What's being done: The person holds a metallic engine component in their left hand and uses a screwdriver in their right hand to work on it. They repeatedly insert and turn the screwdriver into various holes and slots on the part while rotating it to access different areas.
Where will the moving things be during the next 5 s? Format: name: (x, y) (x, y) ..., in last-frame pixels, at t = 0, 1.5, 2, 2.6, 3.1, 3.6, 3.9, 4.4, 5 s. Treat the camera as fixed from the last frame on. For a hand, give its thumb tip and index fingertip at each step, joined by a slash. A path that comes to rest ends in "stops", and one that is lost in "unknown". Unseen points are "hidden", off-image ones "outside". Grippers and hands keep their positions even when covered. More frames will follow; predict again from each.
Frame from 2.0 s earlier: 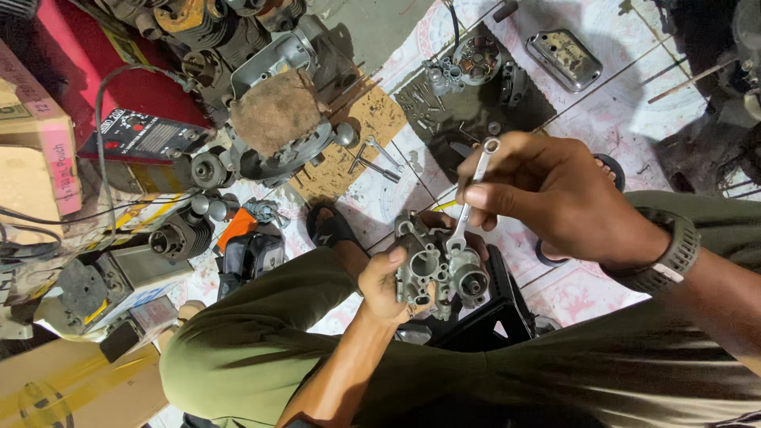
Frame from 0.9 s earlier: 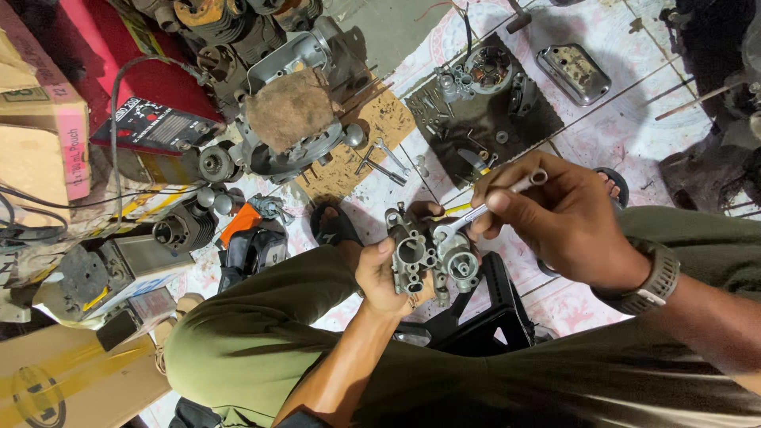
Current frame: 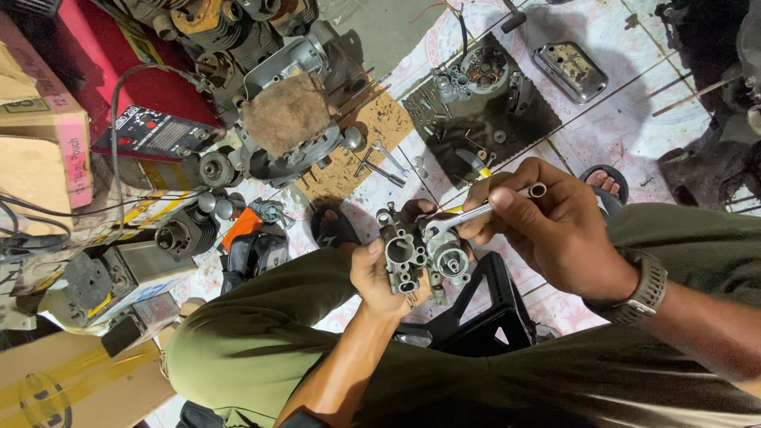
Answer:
carburetor cover with yellow float: (448, 258) (453, 242) (453, 241) (455, 243) (455, 244) (453, 243) (453, 243) (463, 237) (459, 239)
left hand: (380, 243)/(431, 209) (421, 245)/(434, 208) stops
right hand: (498, 198)/(503, 203) (466, 232)/(463, 219) (463, 236)/(464, 215) (467, 231)/(466, 219) (464, 236)/(468, 214) (468, 232)/(467, 217) (468, 233)/(467, 218) (465, 241)/(471, 212) (467, 237)/(469, 218)

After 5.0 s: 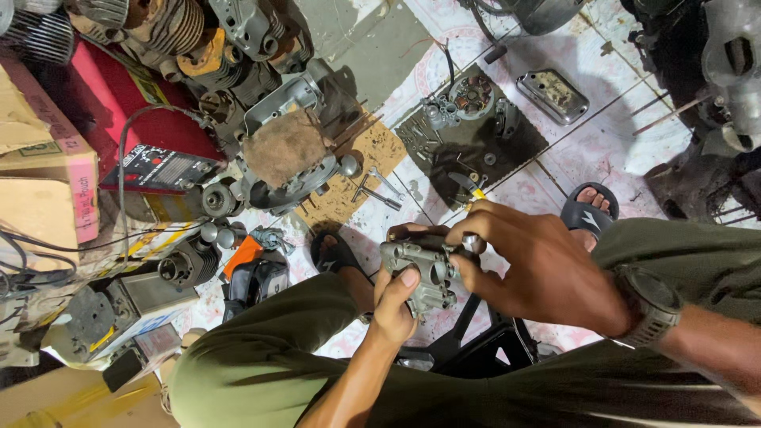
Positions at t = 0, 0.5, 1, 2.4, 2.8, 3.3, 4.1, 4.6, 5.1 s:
gray metal carburetor body: (415, 273) (412, 277) (412, 272) (391, 246) (390, 244) (395, 259) (404, 262) (398, 262) (384, 276)
carburetor cover with yellow float: (447, 262) (443, 267) (443, 265) (420, 229) (419, 230) (429, 246) (445, 250) (459, 238) (465, 228)
silver combination wrench: (470, 244) (470, 249) (467, 251) (472, 173) (471, 170) (461, 214) (478, 244) (517, 225) (526, 206)
left hand: (412, 273)/(425, 232) (413, 279)/(419, 234) (412, 276)/(420, 234) (368, 233)/(390, 209) (368, 237)/(390, 212) (369, 251)/(404, 217) (375, 257)/(407, 222) (365, 257)/(406, 216) (345, 278)/(395, 226)
right hand: (452, 260)/(453, 242) (454, 259)/(455, 248) (454, 258)/(455, 246) (485, 186)/(484, 186) (481, 180)/(481, 184) (445, 257)/(429, 214) (456, 281)/(454, 239) (481, 256)/(477, 220) (497, 239)/(483, 204)

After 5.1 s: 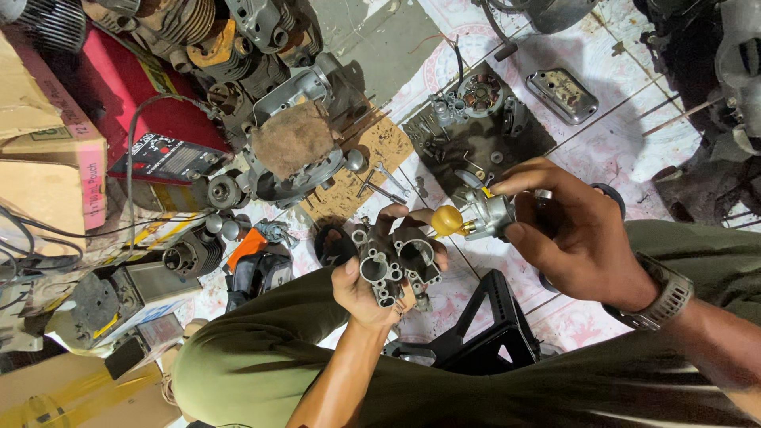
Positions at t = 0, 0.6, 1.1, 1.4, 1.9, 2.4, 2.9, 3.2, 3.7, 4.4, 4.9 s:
carburetor cover with yellow float: (477, 216) (474, 213) (477, 211) (478, 208) (479, 209) (480, 207) (485, 192) (487, 193) (481, 196) (490, 200) (492, 207)
silver combination wrench: (539, 195) (531, 190) (534, 187) (537, 185) (539, 186) (537, 187) (529, 192) (532, 193) (541, 183) (544, 181) (548, 185)
right hand: (509, 227)/(496, 193) (503, 218)/(488, 189) (507, 213)/(491, 185) (510, 210)/(494, 181) (508, 212)/(494, 185) (508, 211)/(493, 182) (514, 190)/(534, 207) (513, 189)/(500, 198) (512, 192)/(507, 175) (521, 212)/(503, 174) (525, 209)/(506, 174)

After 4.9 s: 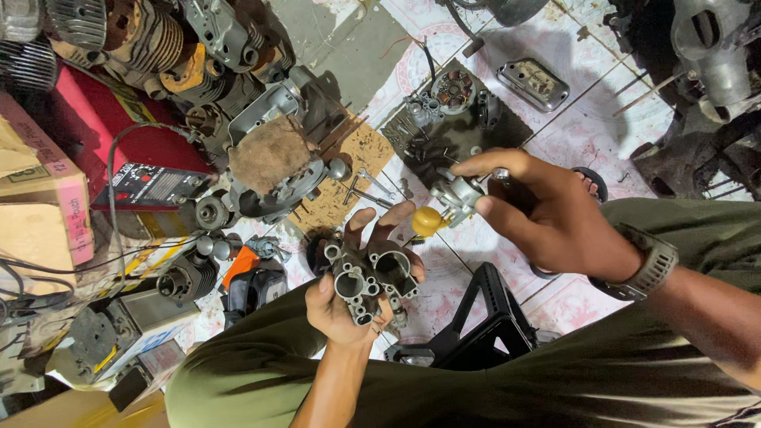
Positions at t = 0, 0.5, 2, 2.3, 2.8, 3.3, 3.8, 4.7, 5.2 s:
gray metal carburetor body: (369, 278) (370, 280) (362, 268) (347, 258) (378, 231) (392, 221) (384, 233) (369, 245) (363, 235)
carburetor cover with yellow float: (451, 203) (457, 202) (451, 199) (450, 172) (498, 157) (490, 170) (489, 174) (482, 170) (482, 170)
silver combination wrench: (501, 177) (497, 173) hidden hidden (520, 152) (507, 171) (505, 176) (491, 207) hidden
left hand: (329, 282)/(374, 215) (332, 284)/(375, 216) (325, 271)/(366, 211) (305, 255)/(350, 208) (346, 217)/(376, 204) (359, 212)/(383, 208) (352, 228)/(386, 194) (325, 246)/(378, 199) (322, 230)/(357, 194)
right hand: (481, 203)/(460, 171) (487, 190)/(456, 177) (473, 215)/(456, 177) (472, 186)/(465, 150) (510, 159)/(513, 164) (496, 174)/(501, 174) (500, 181)/(501, 176) (498, 216)/(501, 215) (478, 196)/(474, 189)

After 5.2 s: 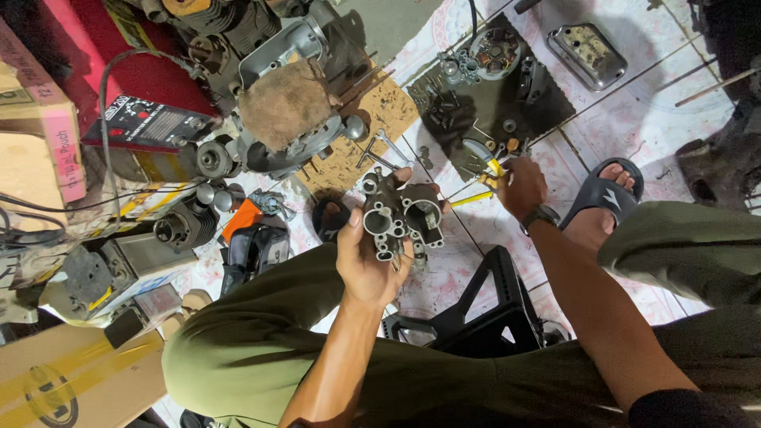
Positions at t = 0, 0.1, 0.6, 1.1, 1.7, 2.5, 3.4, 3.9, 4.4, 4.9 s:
gray metal carburetor body: (400, 218) (402, 217) (399, 217) (400, 218) (399, 206) (369, 197) (334, 197) (373, 198) (389, 194) (391, 202)
left hand: (355, 206)/(397, 168) (358, 218)/(410, 174) (356, 220)/(404, 175) (358, 214)/(401, 170) (358, 192)/(399, 164) (331, 185)/(368, 156) (295, 188)/(326, 162) (334, 183)/(368, 163) (354, 177)/(386, 159) (355, 184)/(388, 163)
right hand: (507, 175)/(504, 167) (497, 180)/(495, 173) (477, 197)/(476, 192) (477, 201)/(478, 196) (540, 176)/(536, 170) (502, 183)/(502, 177) (518, 165)/(513, 158) (565, 167)/(561, 162) (544, 174)/(542, 168) (488, 191)/(495, 180)

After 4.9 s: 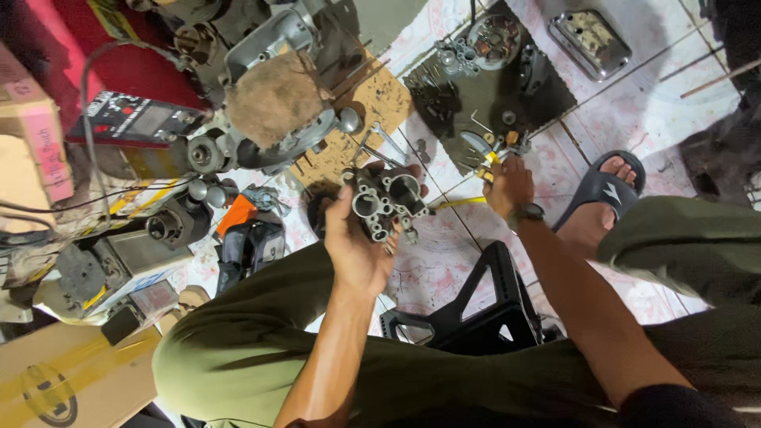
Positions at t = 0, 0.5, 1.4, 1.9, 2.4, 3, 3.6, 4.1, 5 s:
gray metal carburetor body: (385, 204) (379, 224) (406, 256) (437, 265) (412, 250) (388, 250) (423, 250) (429, 252) (421, 246)
yellow and black screwdriver: (485, 175) (479, 109) (468, 213) (499, 206) (519, 187) (484, 206) (481, 215) (483, 215) (481, 206)
left hand: (347, 186)/(382, 163) (331, 219)/(382, 175) (359, 247)/(432, 195) (403, 251)/(466, 223) (370, 232)/(424, 199) (341, 237)/(384, 200) (382, 240)/(415, 227) (395, 239)/(428, 228) (375, 224)/(423, 215)
right hand: (487, 184)/(495, 173) (481, 134)/(467, 97) (481, 224)/(477, 224) (473, 213)/(466, 203) (506, 185)/(508, 181) (477, 220)/(484, 198) (474, 227)/(489, 208) (480, 234)/(490, 209) (481, 224)/(483, 195)

